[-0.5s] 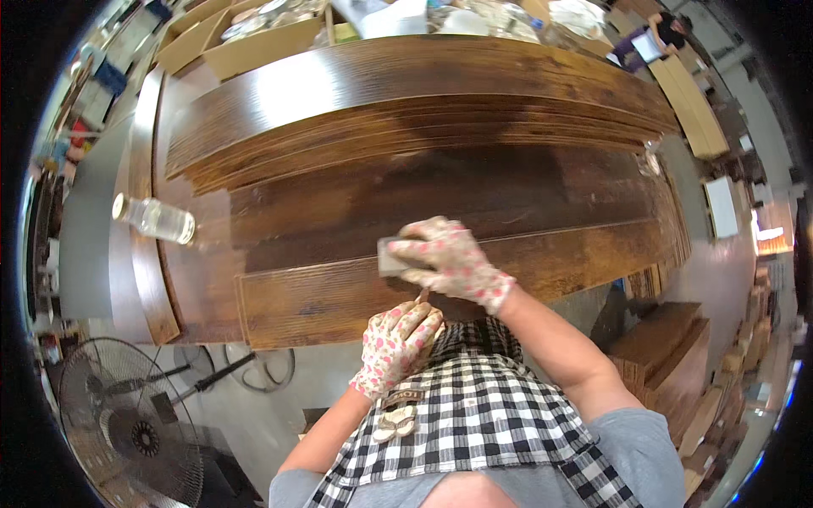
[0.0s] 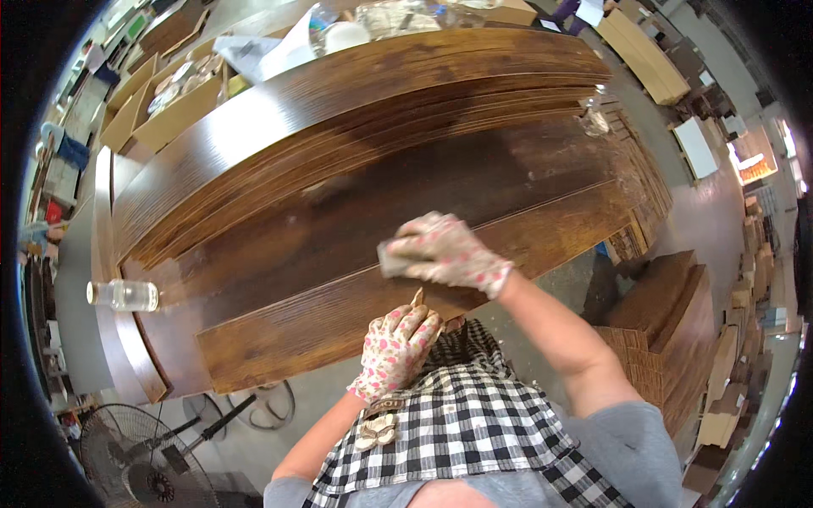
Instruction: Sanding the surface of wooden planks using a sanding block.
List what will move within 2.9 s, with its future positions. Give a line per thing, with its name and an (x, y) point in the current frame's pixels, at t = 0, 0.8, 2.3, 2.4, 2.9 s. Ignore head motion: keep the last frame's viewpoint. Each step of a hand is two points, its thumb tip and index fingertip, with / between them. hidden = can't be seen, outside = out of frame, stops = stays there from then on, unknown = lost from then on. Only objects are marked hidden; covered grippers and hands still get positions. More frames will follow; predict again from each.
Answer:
gray sanding block: (396, 258) (605, 177) (595, 248) (621, 223) (611, 230)
small pointed wooden tool: (418, 300) (545, 241) (560, 227) (564, 229) (530, 272)
left hand: (426, 342)/(432, 318) (554, 279)/(567, 253) (562, 262)/(574, 244) (565, 259)/(578, 242) (526, 315)/(546, 292)
right hand: (422, 266)/(414, 243) (598, 187)/(595, 172) (593, 254)/(612, 226) (606, 240)/(626, 218) (600, 242)/(619, 222)

